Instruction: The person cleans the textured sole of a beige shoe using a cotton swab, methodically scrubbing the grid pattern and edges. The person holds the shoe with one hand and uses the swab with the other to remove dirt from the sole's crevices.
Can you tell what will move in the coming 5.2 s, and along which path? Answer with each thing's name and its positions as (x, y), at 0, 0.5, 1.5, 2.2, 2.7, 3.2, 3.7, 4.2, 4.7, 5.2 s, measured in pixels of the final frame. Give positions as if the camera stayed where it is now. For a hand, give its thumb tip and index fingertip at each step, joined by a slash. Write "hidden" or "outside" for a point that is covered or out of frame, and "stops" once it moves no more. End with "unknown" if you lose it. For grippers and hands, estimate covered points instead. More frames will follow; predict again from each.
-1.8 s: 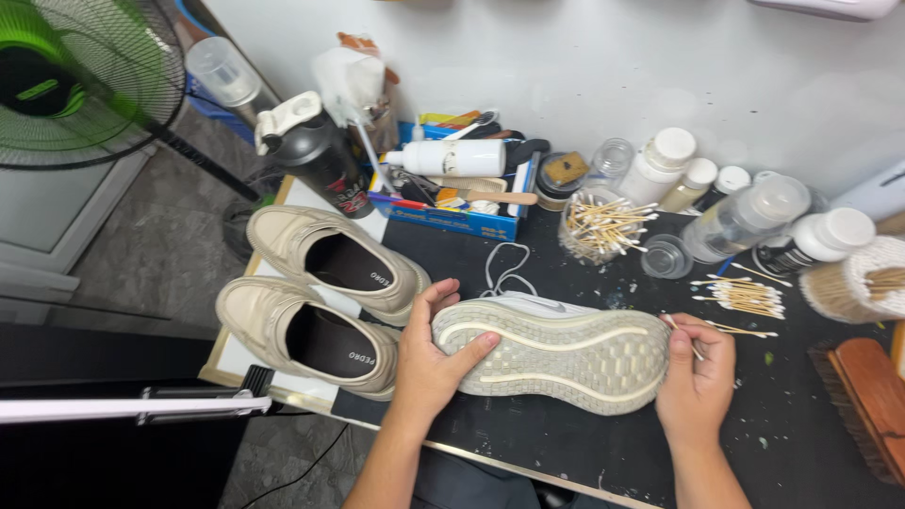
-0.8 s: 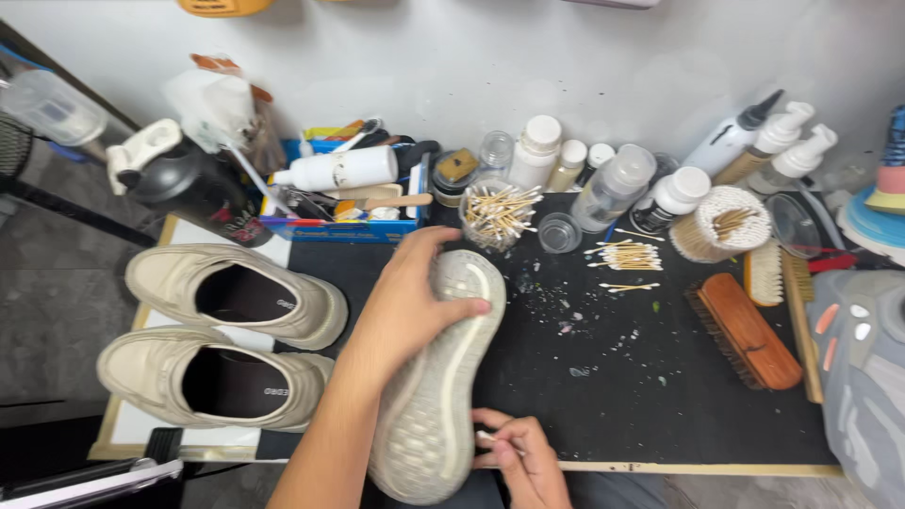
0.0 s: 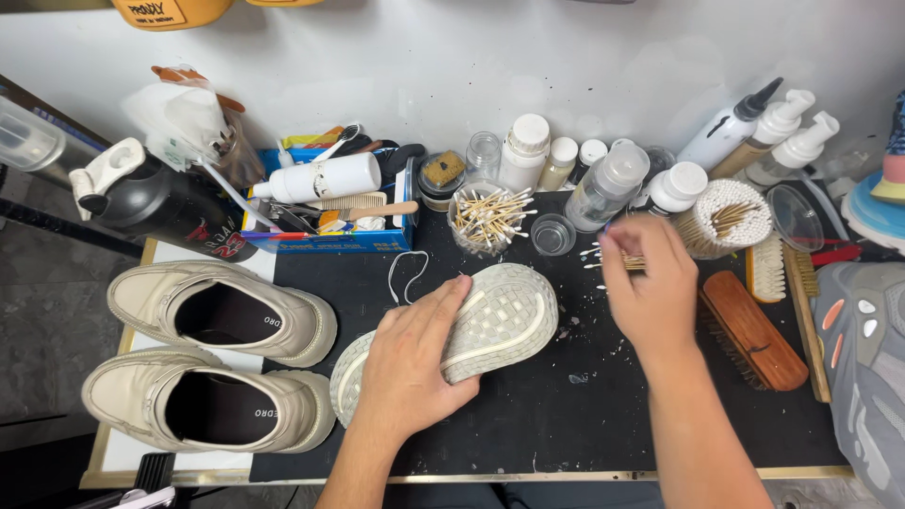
wooden cotton swab: (626, 292) (629, 293) (608, 260) (579, 233) (587, 322) (582, 326) (570, 315) (547, 311) stops
left hand: (471, 377)/(463, 274) (479, 378)/(474, 278) (476, 388)/(479, 288) (478, 388)/(479, 287) (478, 388)/(484, 288) stops
right hand: (603, 235)/(611, 225) (627, 298)/(631, 290) (616, 275)/(619, 267) (572, 237)/(575, 230) (585, 327)/(594, 324) (574, 331)/(588, 331) (560, 314)/(578, 320) (540, 314)/(553, 313) (536, 311)/(544, 308) (535, 306)/(547, 304)

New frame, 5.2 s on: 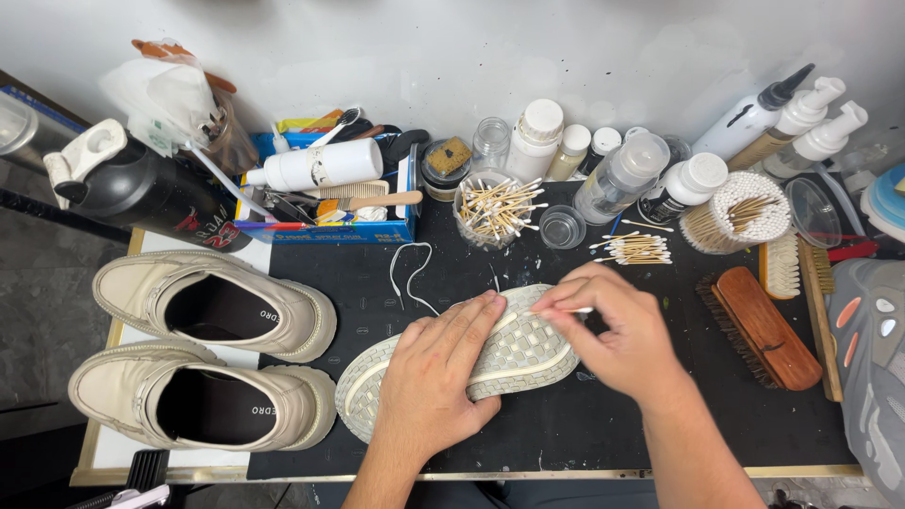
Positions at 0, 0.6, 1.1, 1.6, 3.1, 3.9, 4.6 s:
wooden cotton swab: (560, 311) (580, 233) (602, 302) (601, 317) (572, 312) (561, 314) (580, 233)
left hand: (489, 399)/(497, 298) (490, 397)/(498, 299) (491, 394)/(495, 293) (493, 396)/(497, 295) (489, 399)/(498, 300) (491, 402)/(498, 302) (526, 403)/(495, 299)
right hand: (548, 311)/(560, 309) (566, 232)/(582, 232) (598, 304)/(611, 306) (593, 317)/(607, 319) (552, 313)/(572, 318) (545, 314)/(559, 314) (569, 232)/(581, 228)

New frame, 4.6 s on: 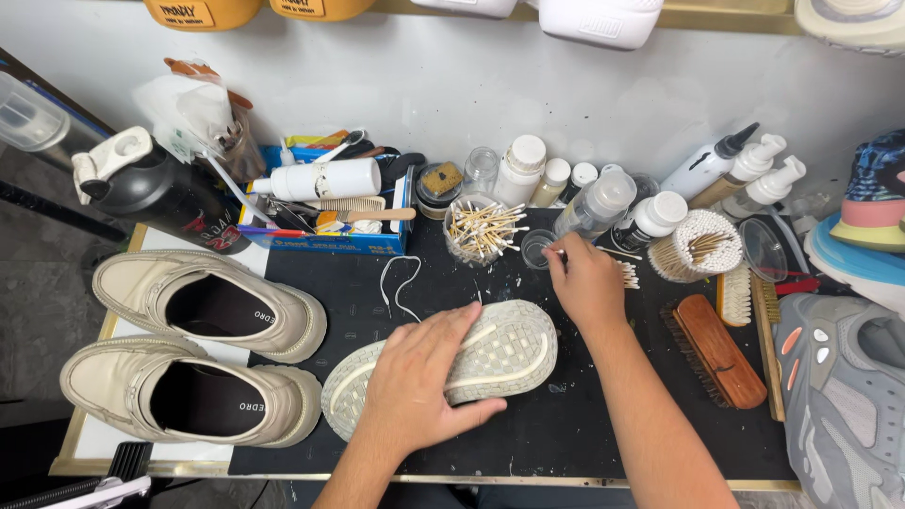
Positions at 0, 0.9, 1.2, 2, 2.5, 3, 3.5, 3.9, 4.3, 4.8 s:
wooden cotton swab: (557, 252) (556, 323) (539, 328) (540, 321) (533, 325) (530, 327) (585, 300) (560, 256) (580, 303) (577, 342)
left hand: (497, 404)/(474, 305) (500, 382)/(475, 308) stops
right hand: (547, 250)/(558, 247) (547, 326)/(556, 321) (531, 330)/(541, 326) (526, 321)/(537, 313) (520, 329)/(533, 325) (516, 327)/(526, 325) (578, 298)/(586, 298) (548, 253)/(557, 253) (581, 303)/(588, 306) (572, 344)/(581, 346)

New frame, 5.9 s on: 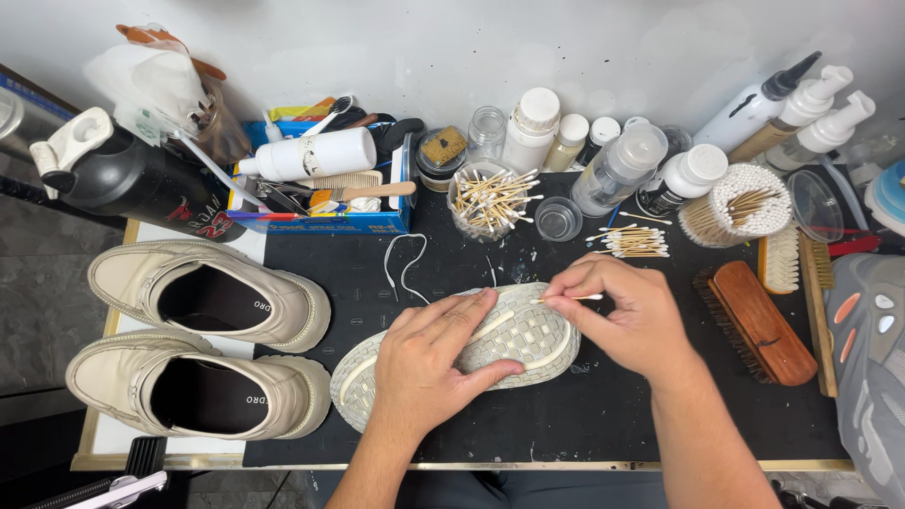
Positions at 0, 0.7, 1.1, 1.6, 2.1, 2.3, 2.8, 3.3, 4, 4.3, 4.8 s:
wooden cotton swab: (570, 297) (568, 295) (547, 300) (561, 290) (572, 297) (591, 296) (590, 306) (579, 300) (573, 297) (578, 298) (568, 296)
right hand: (554, 303)/(574, 301) (548, 297)/(574, 299) (529, 308)/(545, 302) (540, 295)/(567, 298) (550, 302)/(569, 305) (580, 297)/(597, 304) (580, 310)/(578, 300) (581, 302)/(576, 294) (581, 292)/(574, 291) (589, 291)/(575, 291) (585, 292)/(566, 287)

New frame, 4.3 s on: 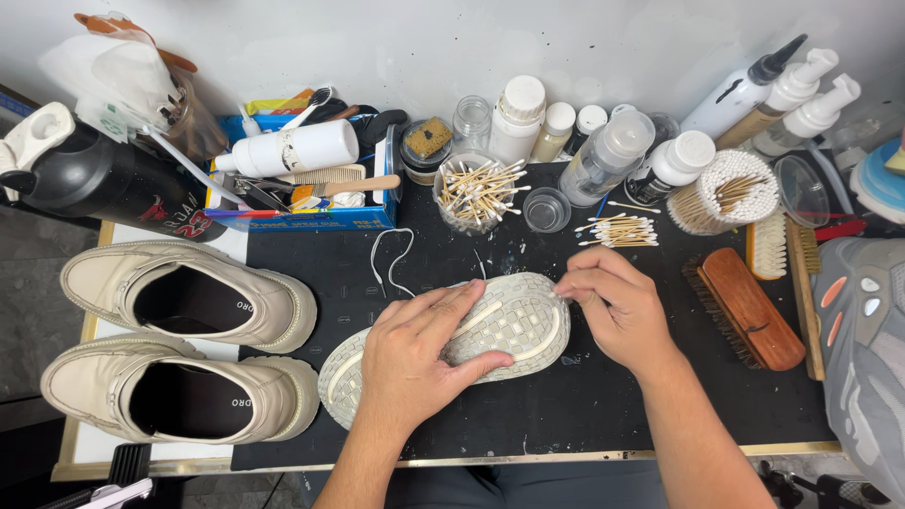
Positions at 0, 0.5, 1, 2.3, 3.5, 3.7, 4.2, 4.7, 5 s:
wooden cotton swab: (564, 293) (554, 291) (559, 294) (567, 304) (560, 289) (566, 300) (563, 293) (542, 285) (529, 284)
right hand: (574, 286)/(561, 286) (570, 287)/(552, 282) (573, 290)/(558, 288) (578, 297)/(563, 292) (566, 283)/(557, 282) (578, 291)/(566, 289) (571, 282)/(559, 284) (557, 283)/(540, 276) (541, 291)/(525, 275)

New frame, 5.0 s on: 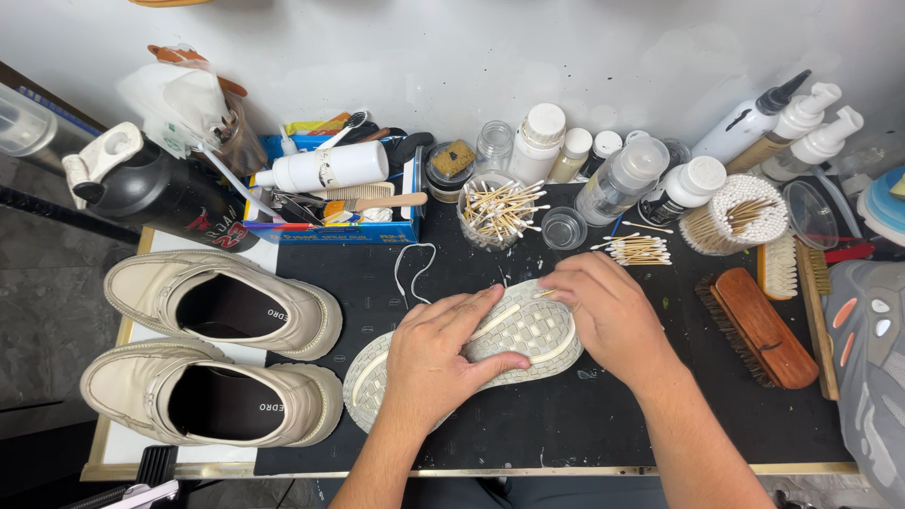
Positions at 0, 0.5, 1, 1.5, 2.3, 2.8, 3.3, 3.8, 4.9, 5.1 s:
wooden cotton swab: (552, 293) (580, 228) (585, 291) (565, 303) stops
right hand: (563, 300)/(548, 283) (580, 228)/(583, 222) (580, 303)/(597, 282) (553, 305)/(555, 302) (549, 293)/(551, 294) (553, 299)/(554, 300) (554, 297)/(557, 295) (546, 292)/(549, 292) (554, 301)/(558, 300) (553, 297)/(557, 298)

